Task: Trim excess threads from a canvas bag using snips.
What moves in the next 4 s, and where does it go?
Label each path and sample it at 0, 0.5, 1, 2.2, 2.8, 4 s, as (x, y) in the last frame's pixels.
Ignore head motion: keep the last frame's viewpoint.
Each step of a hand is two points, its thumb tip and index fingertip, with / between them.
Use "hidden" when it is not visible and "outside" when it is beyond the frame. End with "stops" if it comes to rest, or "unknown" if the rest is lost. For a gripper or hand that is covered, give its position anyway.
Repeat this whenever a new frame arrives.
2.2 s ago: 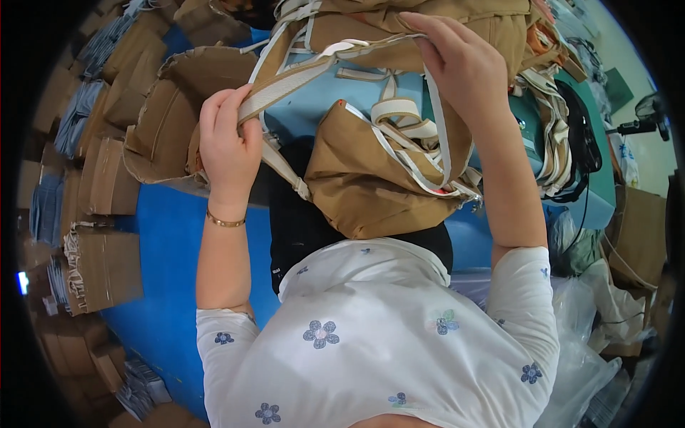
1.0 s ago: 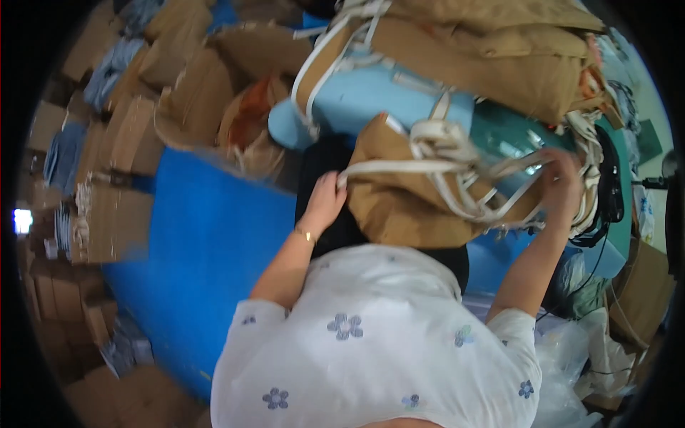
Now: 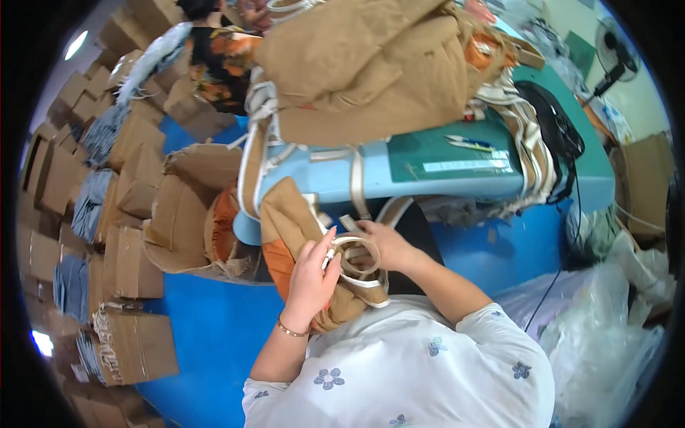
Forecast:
blue-handled thread snips: (470, 143) (467, 149) (423, 199) (370, 260) (377, 260) (385, 248)
left hand: (337, 263)/(335, 234) (341, 264)/(344, 236) (347, 258)/(335, 234) (352, 267)/(343, 248) (351, 266)/(343, 248) (342, 268)/(329, 248)
right hand: (357, 255)/(351, 232) (480, 155)/(478, 143) (439, 206)/(434, 200) (377, 274)/(377, 253) (379, 274)/(380, 255) (388, 260)/(393, 240)

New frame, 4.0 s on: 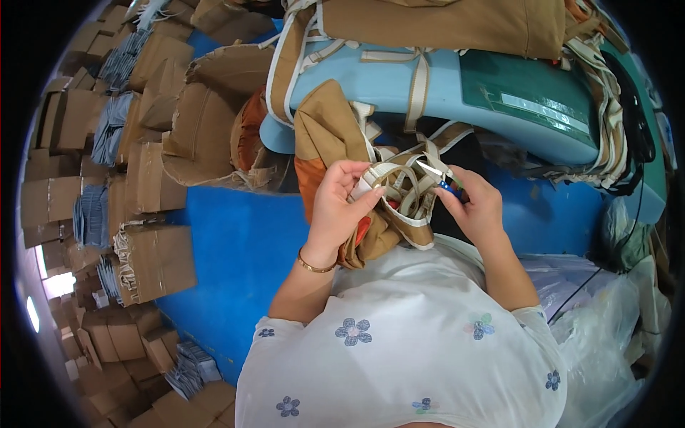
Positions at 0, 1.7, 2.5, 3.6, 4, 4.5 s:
tan and orange canvas bag with white straps: (353, 171) (353, 168) (352, 167) (354, 177) (331, 195) (303, 188)
blue-handled thread snips: (441, 180) (418, 195) (421, 194) (556, 97) stops
left hand: (380, 191)/(367, 165) (391, 197)/(377, 177) (388, 197)/(374, 177) (326, 200)/(325, 195) (207, 242)/(218, 252) (209, 204)/(221, 202)
right hand: (436, 192)/(446, 169) (416, 206)/(421, 182) (417, 206)/(422, 183) (477, 129)/(475, 102) (411, 187)/(412, 158) (355, 122)/(362, 129)

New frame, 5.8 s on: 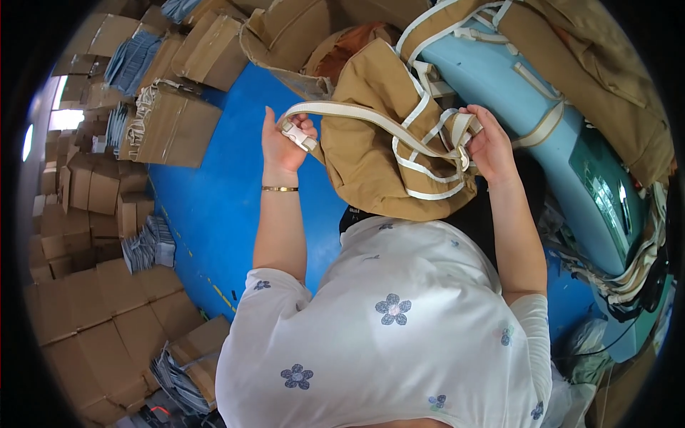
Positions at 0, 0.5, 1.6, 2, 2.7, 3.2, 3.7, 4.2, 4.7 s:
tan and orange canvas bag with white straps: (387, 137) (390, 137) (358, 152) (384, 132) (404, 159) (399, 162) (389, 172) (399, 139) (400, 129)
left hand: (268, 108)/(298, 110) (270, 122)/(296, 120) (274, 166)/(273, 142) (286, 130)/(276, 103) (400, 158)/(394, 148) (405, 202)/(410, 161) (345, 209)/(359, 190) (306, 107)/(328, 82) (292, 53)/(331, 35)
right hand: (483, 109)/(469, 107) (476, 113)/(462, 109) (420, 184)/(423, 157) (438, 203)/(434, 189) (449, 199)/(450, 188) (438, 230)/(437, 222) (450, 219)/(451, 215) (431, 222)/(427, 191) (439, 190)/(442, 149)

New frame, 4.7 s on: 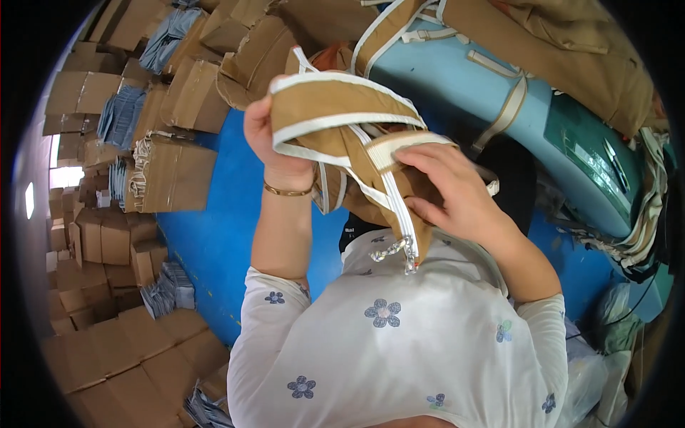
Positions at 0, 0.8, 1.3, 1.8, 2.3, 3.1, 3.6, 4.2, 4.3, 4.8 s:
tan and orange canvas bag with white straps: (364, 150) (386, 164) (378, 170) (280, 158) (249, 166) (263, 159) (213, 128) (180, 148) (223, 143) (420, 121)
left hand: (257, 102)/(285, 78) (377, 169)/(380, 145) (322, 147)/(332, 129) (205, 137)/(224, 106) (177, 102)/(197, 74) (197, 90)/(215, 72) (101, 131)/(111, 80) unknown
right hand: (416, 197)/(407, 160) (449, 221)/(439, 182) (445, 222)/(439, 190) (427, 136)/(380, 95) (418, 151)/(380, 89) (455, 90)/(436, 61) (372, 215)/(350, 201) (359, 31)/outside (351, 32)/(343, 4) (481, 36)/(464, 35)

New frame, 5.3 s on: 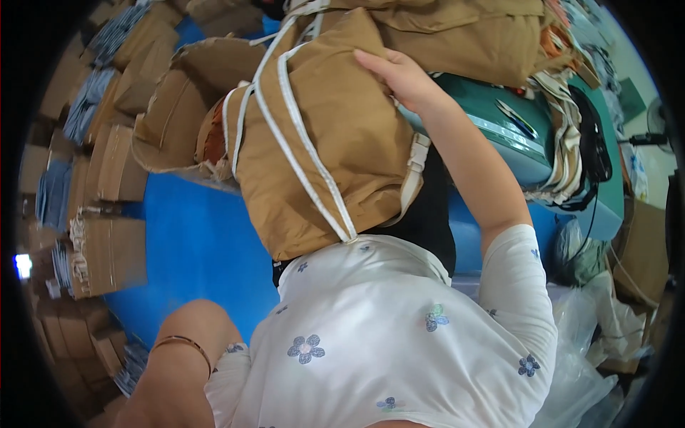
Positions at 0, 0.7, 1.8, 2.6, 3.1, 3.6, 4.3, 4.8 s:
tan and orange canvas bag with white straps: (321, 139) (324, 141) (255, 239) (225, 208) (68, 198) (101, 79) (151, 97) (162, 104)
right hand: (355, 54)/(347, 58) (348, 73)/(340, 67) (316, 290)/(286, 283) (304, 163)/(287, 147) (355, 157)/(347, 147) (396, 174)/(391, 165) (399, 173)/(395, 166) (308, 131)/(299, 113)

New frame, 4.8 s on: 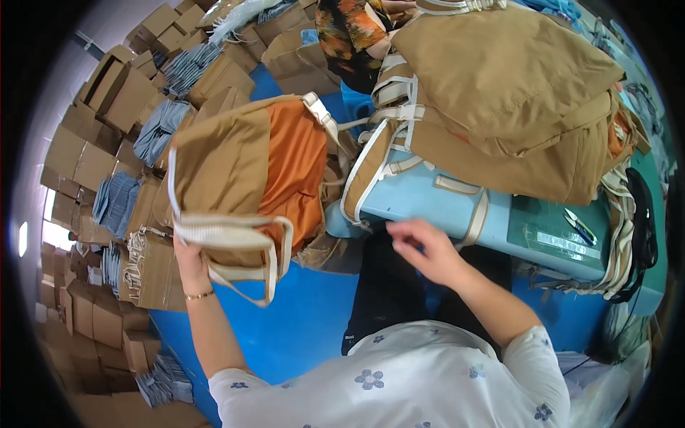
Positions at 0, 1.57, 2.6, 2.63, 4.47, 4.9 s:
tan and orange canvas bag with white straps: (252, 182) (274, 232) (322, 304) (324, 303) (363, 351) (385, 327)
left hand: (202, 232)/(188, 212) (208, 278)/(207, 271) (212, 302)/(221, 285) (227, 299)/(235, 284) (400, 356)/(391, 325) (366, 302)/(361, 292)
right hand: (400, 246)/(393, 228) (412, 97)/(401, 87) (319, 197)/(319, 171) (322, 208)/(326, 182) (424, 336)/(406, 319) (457, 291)/(448, 253)

